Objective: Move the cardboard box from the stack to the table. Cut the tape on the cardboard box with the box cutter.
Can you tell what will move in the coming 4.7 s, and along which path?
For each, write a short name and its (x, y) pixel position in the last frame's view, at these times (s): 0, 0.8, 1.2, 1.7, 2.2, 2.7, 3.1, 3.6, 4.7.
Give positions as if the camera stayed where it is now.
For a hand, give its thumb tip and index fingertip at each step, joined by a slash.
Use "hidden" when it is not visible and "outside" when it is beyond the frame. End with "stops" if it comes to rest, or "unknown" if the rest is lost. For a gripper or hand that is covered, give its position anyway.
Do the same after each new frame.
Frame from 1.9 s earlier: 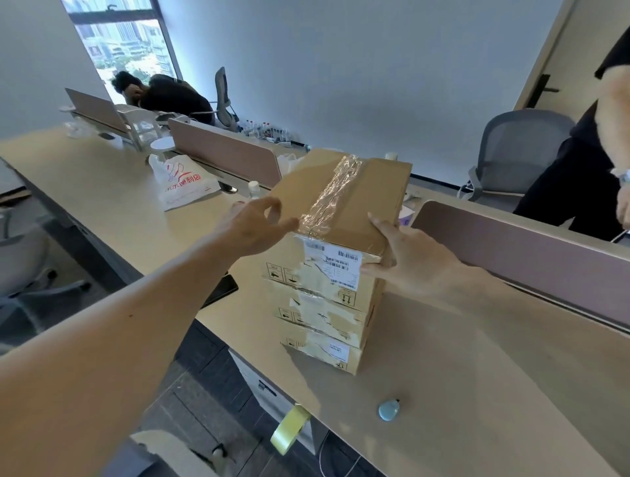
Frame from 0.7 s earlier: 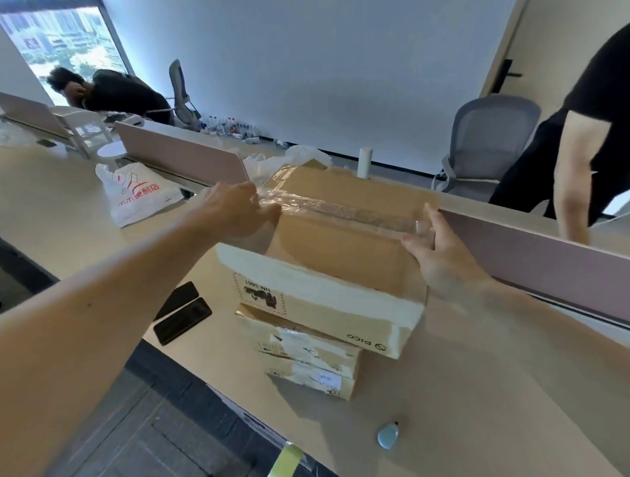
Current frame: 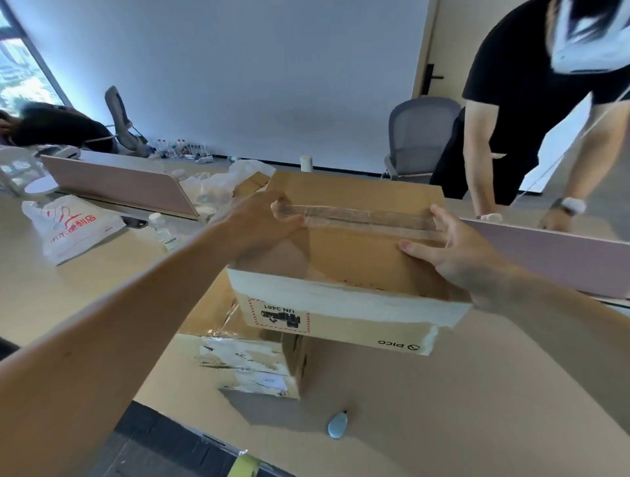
taped brown cardboard box: (349, 261) (536, 363) (512, 393) (510, 395) (506, 392) (506, 392) (497, 391) (493, 390) (501, 397)
small light blue box cutter: (338, 425) (338, 425) (338, 425) (338, 425) (343, 420) (376, 398) (408, 354) (408, 354) (412, 362)
left hand: (306, 212)/(294, 200) (495, 343)/(471, 320) (471, 378)/(455, 356) (460, 380)/(442, 346) (351, 425)/(339, 416) (384, 403)/(377, 395) (413, 354)/(411, 348) (413, 354)/(412, 350) (415, 361)/(418, 358)
right hand: (398, 241)/(429, 202) (591, 374)/(613, 332) (556, 416)/(575, 374) (551, 423)/(573, 381) (497, 417)/(502, 374) (485, 410)/(489, 370) (447, 355)/(433, 332) (419, 331)/(424, 341) (401, 326)/(428, 339)

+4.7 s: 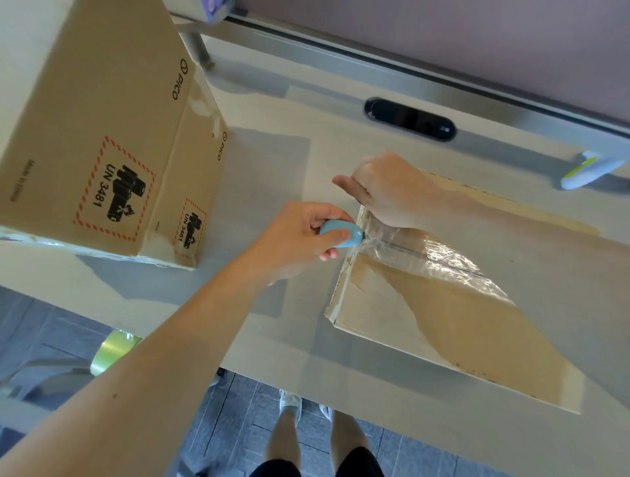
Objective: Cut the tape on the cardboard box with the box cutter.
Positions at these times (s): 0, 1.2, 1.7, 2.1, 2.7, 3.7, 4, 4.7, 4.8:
taped brown cardboard box: (463, 290) (462, 294) (462, 292) (463, 292) (464, 293) (506, 291) (493, 287) (496, 293) (496, 293)
small light blue box cutter: (342, 233) (329, 256) (336, 250) (343, 239) (335, 247) (434, 249) (435, 236) (417, 237) (416, 237)
left hand: (344, 234)/(351, 229) (336, 253)/(341, 245) (340, 250)/(346, 240) (343, 239)/(350, 230) (338, 246)/(345, 237) (424, 277)/(427, 252) (369, 266)/(359, 257) (379, 253)/(380, 269) (377, 254)/(379, 266)
right hand: (334, 175)/(375, 199) (333, 174)/(379, 198) (333, 173)/(379, 198) (333, 175)/(380, 199) (333, 174)/(380, 199) (414, 244)/(390, 254) (416, 243)/(416, 234) (409, 237)/(404, 240) (406, 237)/(406, 242)

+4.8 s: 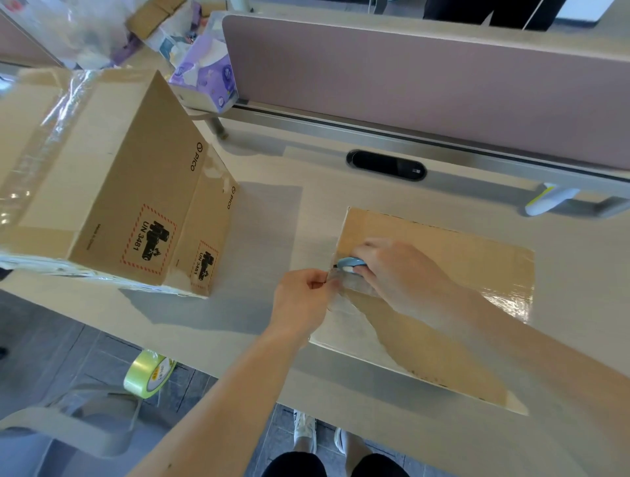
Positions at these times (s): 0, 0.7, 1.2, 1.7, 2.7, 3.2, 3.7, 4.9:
small light blue box cutter: (350, 263) (345, 262) (355, 264) (343, 261) (369, 273) (473, 305) (588, 339) (555, 347)
left hand: (337, 278)/(339, 287) (335, 279)/(337, 283) (336, 279)/(337, 285) (336, 279)/(337, 286) (336, 280)/(336, 286) (336, 282)/(336, 288) (333, 282)/(335, 286) (531, 332)/(523, 331)
right hand: (353, 263)/(356, 267) (340, 274)/(355, 269) (356, 265)/(360, 271) (340, 264)/(345, 268) (372, 274)/(380, 274) unknown

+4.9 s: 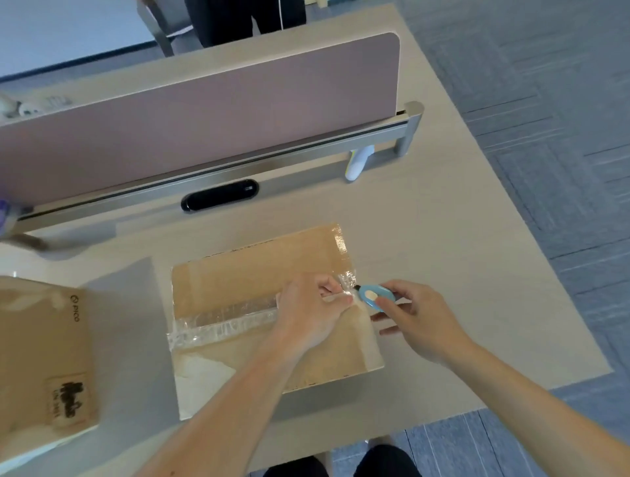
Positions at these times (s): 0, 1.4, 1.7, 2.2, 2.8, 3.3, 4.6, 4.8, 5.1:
taped brown cardboard box: (271, 317) (279, 308) (282, 312) (284, 308) (284, 312) (281, 311) (271, 305) (277, 308) (279, 314)
small light blue box cutter: (375, 295) (383, 269) (381, 283) (375, 286) (375, 288) (374, 286) (427, 355) (428, 369) (434, 390)
left hand: (353, 294)/(346, 298) (354, 286)/(328, 260) (345, 280)/(361, 217) (355, 270)/(350, 240) (344, 276)/(330, 263) (344, 273)/(326, 260) (303, 281)/(302, 262) (310, 280)/(317, 277) (307, 280)/(317, 287)
right hand: (377, 297)/(370, 297) (384, 274)/(374, 271) (380, 285)/(379, 275) (371, 298)/(383, 285) (363, 295)/(383, 288) (368, 294)/(381, 285) (428, 360)/(433, 357) (430, 377)/(437, 371) (438, 396)/(446, 391)

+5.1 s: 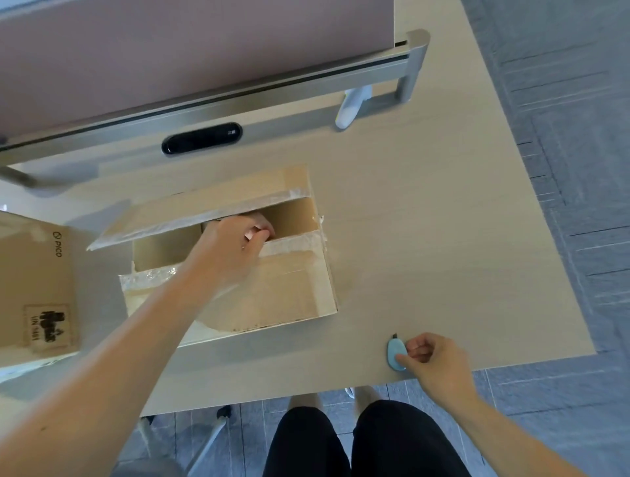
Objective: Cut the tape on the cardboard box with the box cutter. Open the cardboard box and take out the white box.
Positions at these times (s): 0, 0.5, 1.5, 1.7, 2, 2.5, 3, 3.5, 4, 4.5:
taped brown cardboard box: (228, 261) (223, 265) (234, 292) (223, 292) (228, 266) (239, 274) (204, 274) (237, 269) (232, 271) (229, 286)
left hand: (263, 228)/(273, 237) (264, 278)/(269, 282) (192, 322)/(196, 288) (162, 301)/(140, 253) (161, 209)/(140, 163) (172, 207)/(177, 179) (150, 251)/(143, 257) (135, 266)/(123, 273) (124, 261)/(127, 262) (155, 262)/(134, 243)
right hand: (398, 359)/(407, 355) (401, 338)/(419, 337) (255, 351)/(257, 318) (229, 302)/(234, 252) (242, 186)/(251, 146) (252, 203)/(261, 161) (217, 250)/(258, 237) (313, 245)/(338, 215) (322, 240)/(334, 226) (261, 248)/(297, 223)

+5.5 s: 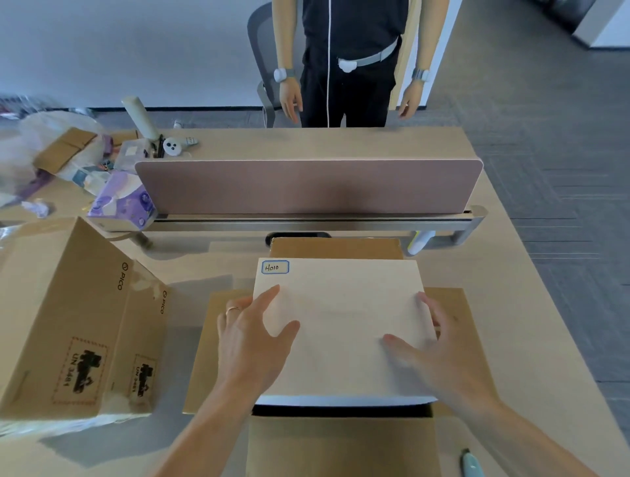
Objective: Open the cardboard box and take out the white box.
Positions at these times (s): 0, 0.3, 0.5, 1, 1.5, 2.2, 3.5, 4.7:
white box with small label: (343, 331) (344, 306) (351, 279) (504, 244) outside (599, 306) (562, 254) (553, 282)
left hand: (295, 319)/(275, 282) (297, 293)/(272, 250) (305, 264)/(277, 217) (418, 227)/(379, 175) outside/(609, 179) (539, 324)/(509, 288) (505, 299)/(507, 249) (290, 319)/(267, 269)
right hand: (385, 337)/(416, 292) (394, 311)/(428, 264) (408, 286)/(445, 237) (539, 246)/(571, 198) outside (609, 332)/(616, 293) (571, 304)/(564, 247) (380, 314)/(379, 259)

